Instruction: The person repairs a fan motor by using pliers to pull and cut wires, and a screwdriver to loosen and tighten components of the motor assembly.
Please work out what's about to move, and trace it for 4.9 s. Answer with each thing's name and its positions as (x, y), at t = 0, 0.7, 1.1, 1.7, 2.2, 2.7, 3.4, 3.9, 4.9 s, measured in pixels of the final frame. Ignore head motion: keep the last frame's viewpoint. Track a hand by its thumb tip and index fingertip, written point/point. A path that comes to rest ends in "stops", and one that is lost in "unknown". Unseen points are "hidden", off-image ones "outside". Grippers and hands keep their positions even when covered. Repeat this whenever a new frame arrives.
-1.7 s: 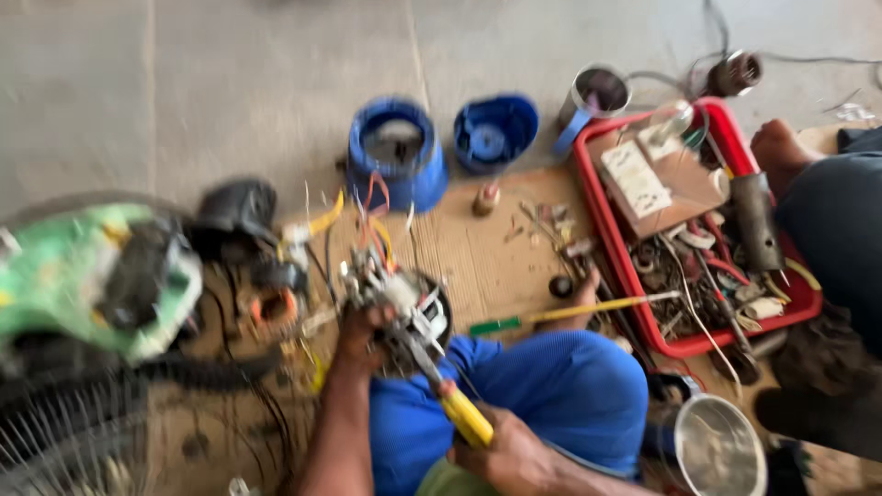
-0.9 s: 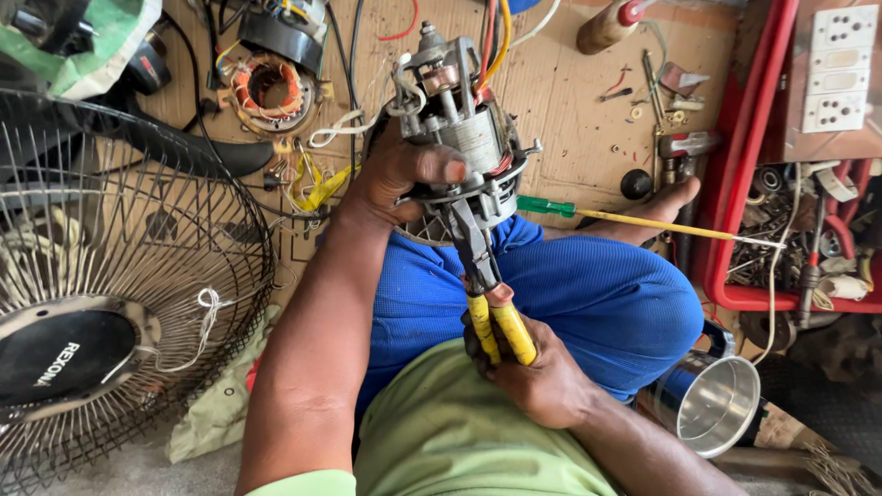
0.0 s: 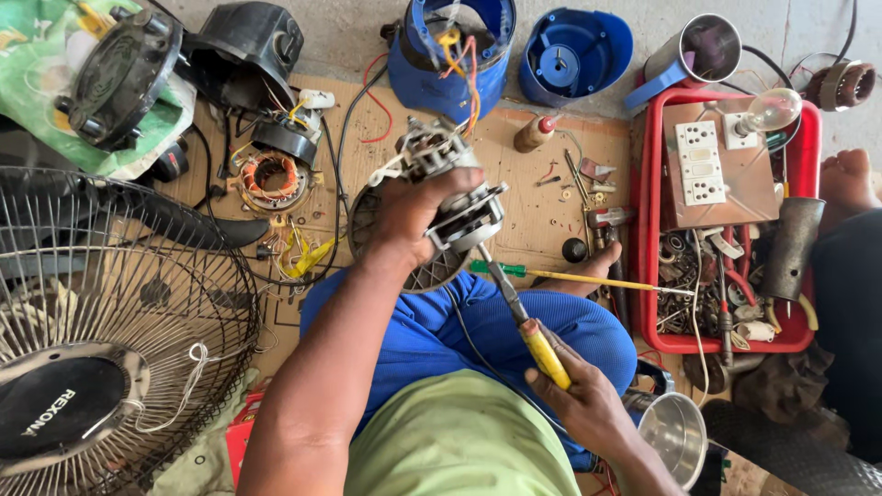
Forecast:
electric motor assembly with wires: (449, 186) (460, 178) (428, 207) (411, 190) (410, 192) (414, 185) (417, 181) (415, 179) (408, 179)
yellow-handled pliers: (526, 325) (536, 325) (555, 326) (495, 336) (489, 329) (520, 313) stops
left hand: (471, 178)/(464, 163) (491, 161)/(480, 161) (430, 191)/(440, 185) (404, 187)/(427, 171) (392, 185)/(423, 156) (405, 181)/(423, 159) (409, 182)/(425, 158) (412, 185)/(428, 158) (402, 177)/(420, 156)
right hand: (529, 377)/(531, 329) (546, 382)/(545, 355) (588, 384)/(548, 346) (540, 392)/(494, 359) (538, 380)/(481, 348) (534, 387)/(510, 333) (535, 383)/(530, 363) (532, 384)/(522, 369) (570, 378)/(531, 375)

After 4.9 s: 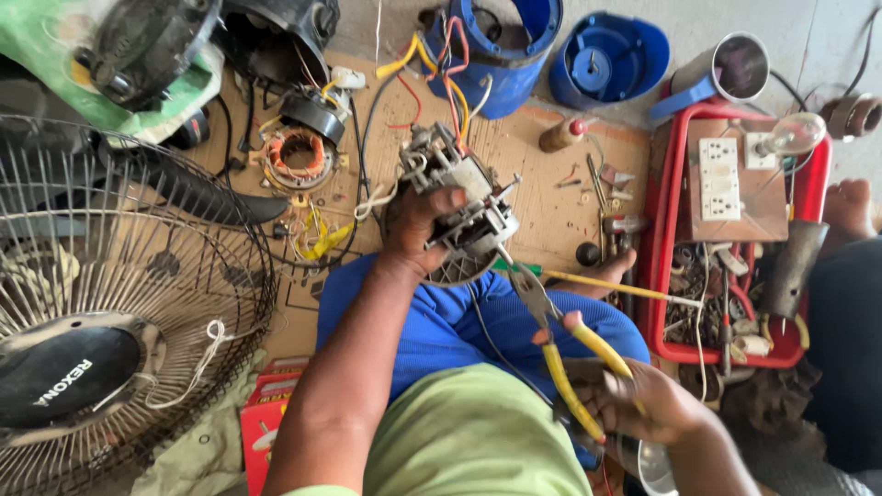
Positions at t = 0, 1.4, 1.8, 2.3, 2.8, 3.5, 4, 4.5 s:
electric motor assembly with wires: (459, 193) (464, 173) (458, 178) (453, 178) (442, 173) (436, 174) (441, 173) (425, 185)
yellow-handled pliers: (557, 328) (522, 280) (501, 276) (498, 276) (489, 279) (483, 289) (484, 292) (507, 260)
left hand: (457, 192)/(469, 170) (512, 177)/(486, 169) (508, 183)/(415, 176) (505, 181)/(406, 181) (489, 177)/(411, 179) (479, 186)/(413, 173) (480, 189)/(436, 163) (458, 175)/(431, 135)
right hand: (601, 392)/(558, 384) (519, 342)/(531, 292) (495, 322)/(496, 301) (465, 323)/(502, 274) (469, 342)/(487, 308) (487, 338)/(482, 305) (476, 345)/(474, 331) (500, 334)/(482, 311)

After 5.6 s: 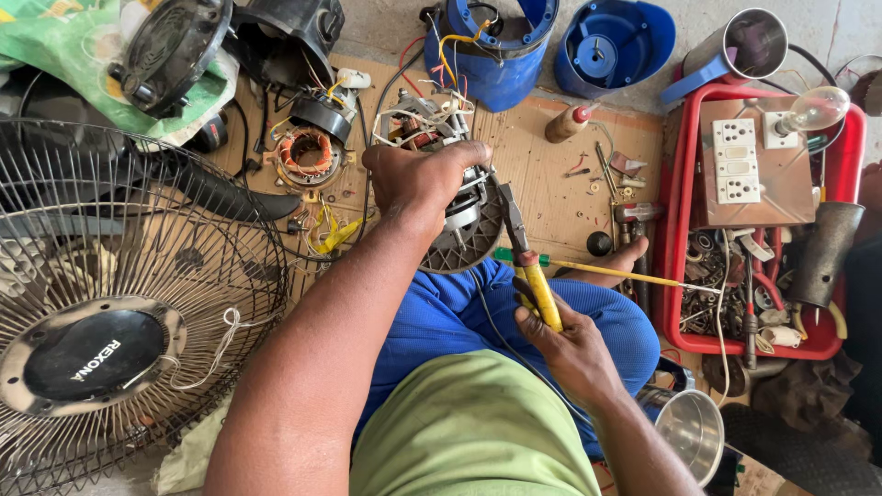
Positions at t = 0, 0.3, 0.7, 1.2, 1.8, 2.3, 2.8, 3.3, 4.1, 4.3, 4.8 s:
electric motor assembly with wires: (437, 145) (441, 140) (439, 140) (439, 137) (431, 136) (419, 135) (405, 145) (406, 151) (435, 158) stops
yellow-handled pliers: (526, 260) (525, 258) (528, 246) (525, 243) (519, 234) (509, 233) (486, 240) (478, 240) (486, 266) stops
left hand: (484, 150)/(412, 157) (487, 144)/(413, 153) (491, 142)/(403, 159) (491, 140)/(404, 158) (484, 133)/(395, 159) (478, 127)/(392, 156) (453, 129)/(368, 145) (449, 140)/(365, 150) (485, 165)/(404, 156) (487, 169)/(404, 158) (478, 171)/(400, 163)
right hand: (521, 311)/(517, 283) (519, 309)/(510, 285) (515, 305)/(525, 272) (511, 294)/(528, 258) (518, 295)/(530, 270) (498, 292)/(512, 266) (482, 281)/(533, 246) (473, 305)/(521, 249) (488, 312)/(500, 278) (492, 311)/(505, 274) (487, 316)/(501, 277)

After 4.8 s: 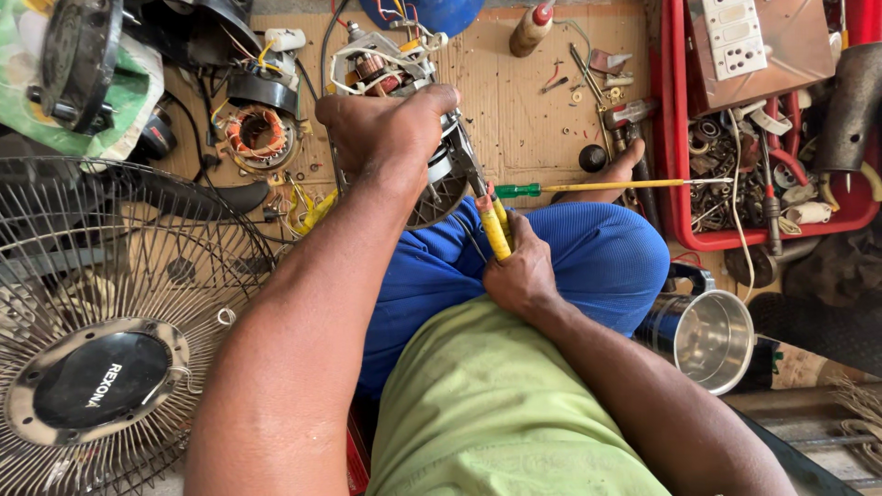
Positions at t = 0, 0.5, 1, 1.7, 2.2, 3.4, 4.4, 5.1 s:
electric motor assembly with wires: (390, 90) (394, 94) (395, 94) (371, 84) (373, 81) (362, 98) (370, 98) (376, 98)
yellow-handled pliers: (487, 201) (481, 207) (479, 209) (479, 186) (482, 180) (462, 188) (467, 203) (468, 197)
left hand: (448, 93)/(363, 107) (447, 92)/(396, 97) (449, 93)/(397, 88) (421, 64)/(372, 68) (430, 50)/(367, 56) (419, 84)/(326, 111) (423, 81)/(348, 97) (428, 86)/(356, 89)
right hand: (498, 251)/(504, 208) (495, 261)/(495, 217) (485, 268)/(481, 225) (484, 238)/(481, 210) (471, 227)/(482, 201) (445, 261)/(481, 205) (482, 253)/(482, 214) (469, 250)/(480, 207)

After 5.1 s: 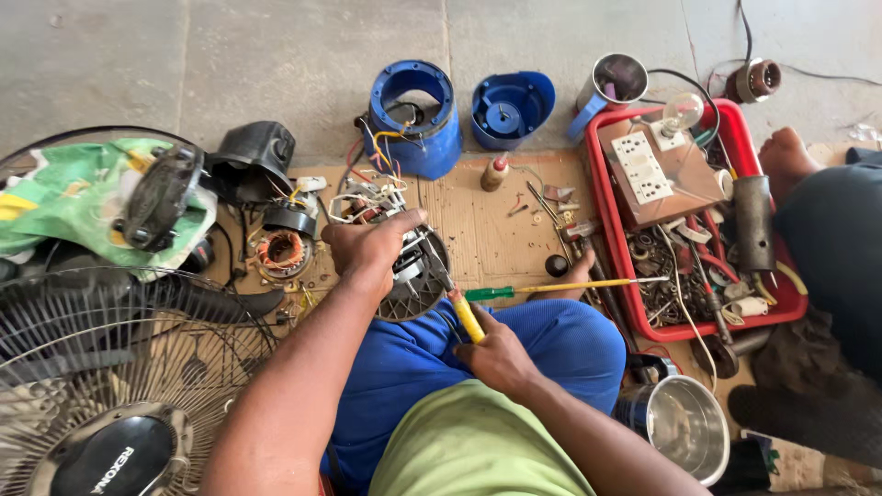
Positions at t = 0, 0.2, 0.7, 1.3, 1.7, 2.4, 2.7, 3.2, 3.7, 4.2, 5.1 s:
electric motor assembly with wires: (382, 220) (379, 216) (351, 209) (388, 239) (381, 244) (384, 249) (386, 247) (381, 246) (383, 245) (383, 243) (374, 237)
yellow-handled pliers: (456, 296) (475, 302) (583, 360) (592, 296) (438, 309) (406, 288) (395, 292) (411, 294) (512, 331) (543, 370) (543, 370)
long screwdriver with green handle and yellow shaft: (562, 287) (562, 287) (562, 287) (562, 287) (562, 287) (562, 287) (562, 287) (562, 287) (562, 287) (562, 287) (543, 276)
left hand: (420, 212)/(367, 215) (417, 214)/(382, 211) (393, 214)/(369, 187) (438, 261)/(364, 212) (430, 256)/(364, 217) (427, 255)/(362, 222) (426, 251)/(363, 229) (429, 263)/(367, 214) (425, 287)/(373, 210) (406, 287)/(363, 221) (390, 247)/(348, 180)
right hand: (458, 342)/(467, 305) (487, 341)/(485, 340) (614, 396)/(595, 385) (602, 359)/(588, 328) (487, 358)/(458, 343) (447, 359)/(425, 336) (429, 384)/(406, 355) (452, 377)/(444, 376) (553, 390)/(535, 374) (605, 297)/(605, 295) (516, 270)/(515, 266)

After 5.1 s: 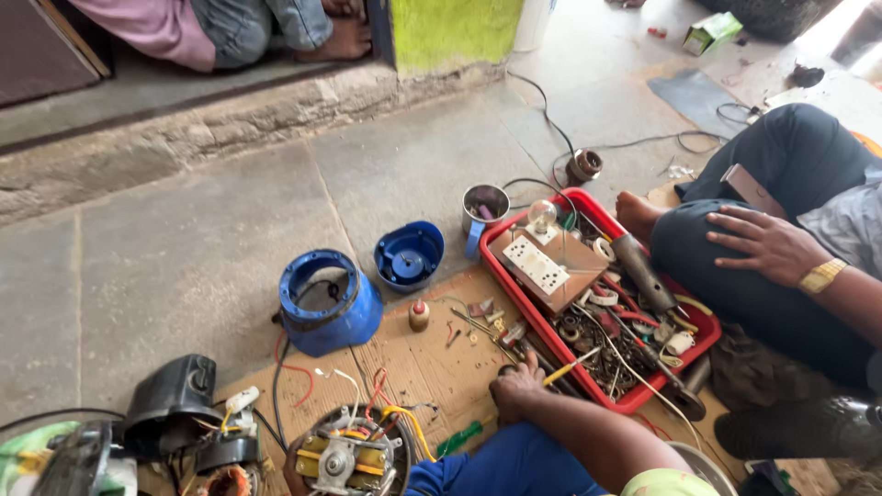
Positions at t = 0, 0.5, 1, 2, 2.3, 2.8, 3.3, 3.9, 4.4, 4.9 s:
electric motor assembly with wires: (347, 459) (348, 468) (337, 494) (337, 494) (337, 494) (337, 494) (337, 494) (337, 494) (337, 494) outside
long screwdriver with green handle and yellow shaft: (524, 395) (526, 313) (409, 303) outside outside (465, 398) (424, 434) outside (327, 404) (269, 457)
left hand: (365, 448)/(300, 396) (382, 453)/(309, 412) outside/(247, 466) outside outside outside (258, 474)/(254, 480) outside/(32, 482) outside/(309, 406) (349, 444)/(340, 406)
right hand: (497, 403)/(495, 397) (518, 320)/(509, 306) (403, 342)/(388, 301) outside outside (624, 342)/(598, 310) (582, 359)/(574, 344) (524, 454)/(491, 453) (395, 415)/(358, 375) (325, 442)/(289, 414)

